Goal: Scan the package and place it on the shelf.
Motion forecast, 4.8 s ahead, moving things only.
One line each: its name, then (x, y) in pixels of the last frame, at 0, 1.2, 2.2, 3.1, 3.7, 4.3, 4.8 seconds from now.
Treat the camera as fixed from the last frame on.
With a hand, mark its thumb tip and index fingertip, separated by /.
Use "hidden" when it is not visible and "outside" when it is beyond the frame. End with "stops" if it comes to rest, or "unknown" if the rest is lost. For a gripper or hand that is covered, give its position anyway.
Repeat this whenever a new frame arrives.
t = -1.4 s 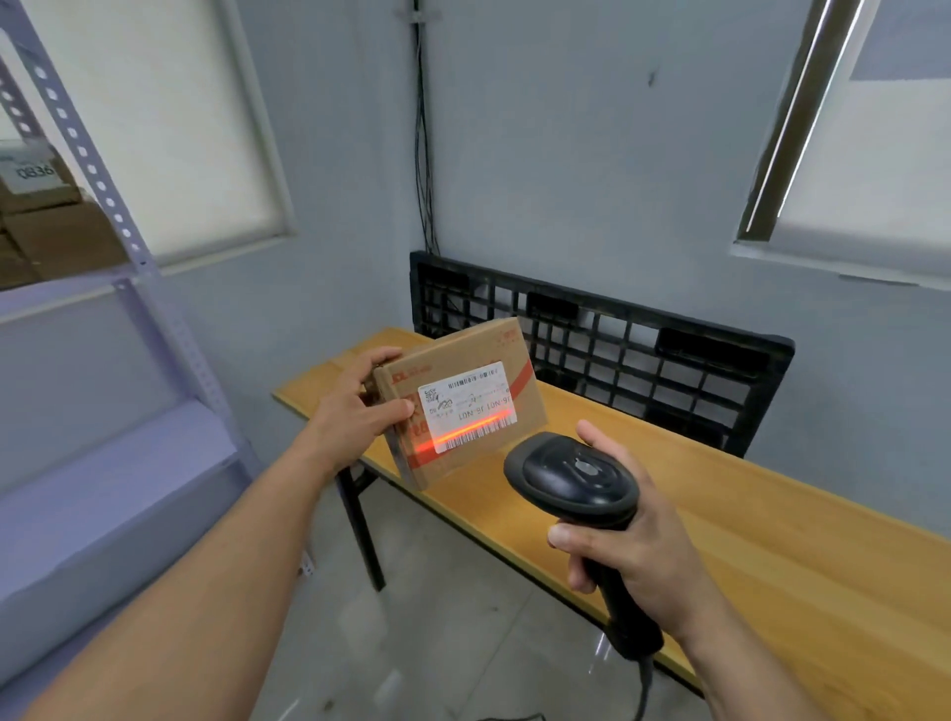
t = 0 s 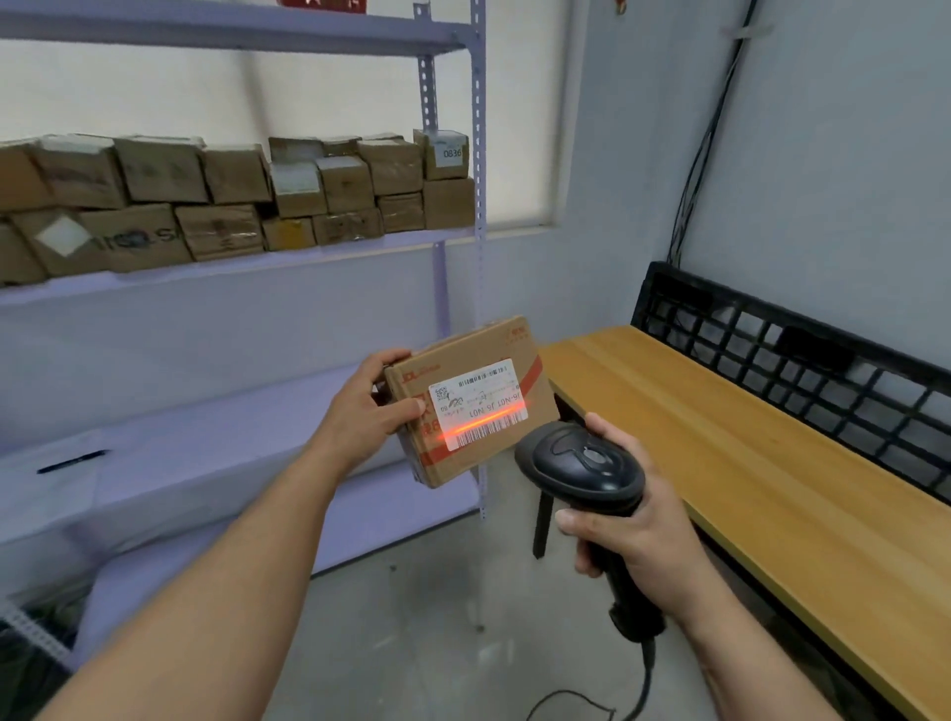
flat cardboard package with red markings and white barcode label: (470, 400) (50, 362) outside outside outside outside outside
black corded barcode scanner: (597, 508) (86, 416) outside outside outside (123, 287) (207, 313)
left hand: (419, 403)/(414, 353) outside outside outside outside (37, 271)/(27, 256) (207, 348)/(201, 320)
right hand: (552, 526)/(578, 419) (60, 446)/(59, 346) outside outside outside (100, 293)/(124, 230) (178, 306)/(233, 269)

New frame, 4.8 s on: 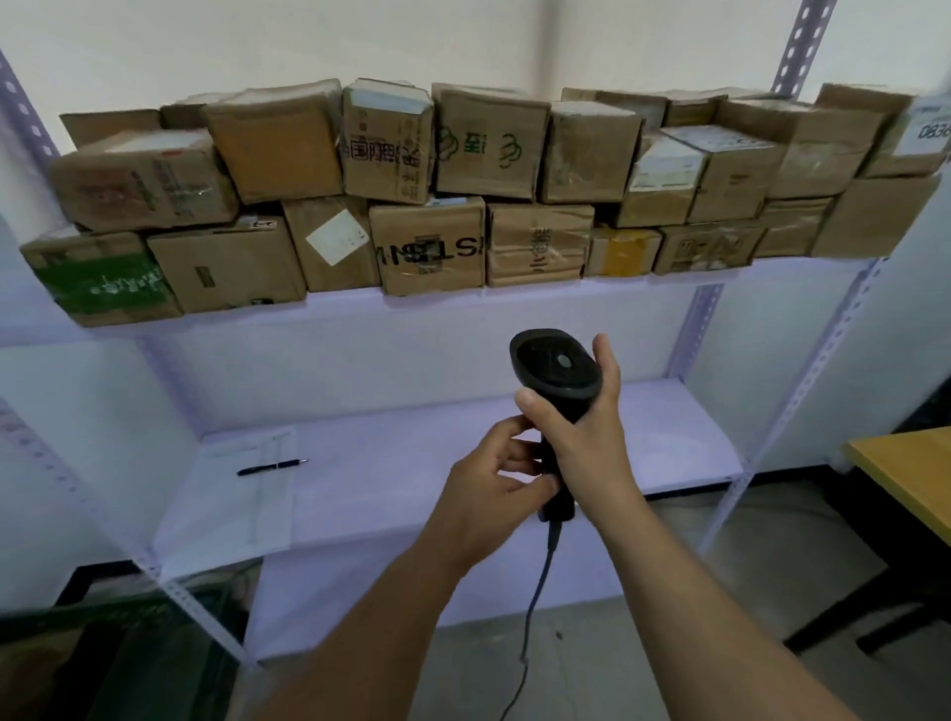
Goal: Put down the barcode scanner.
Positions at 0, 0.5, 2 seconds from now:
black corded barcode scanner: (557, 409) (514, 404) (510, 452)
left hand: (555, 474)/(548, 422) (515, 452)/(504, 399) (510, 459)/(501, 442)
right hand: (520, 395)/(594, 330) (529, 439)/(528, 406) (519, 468)/(516, 453)

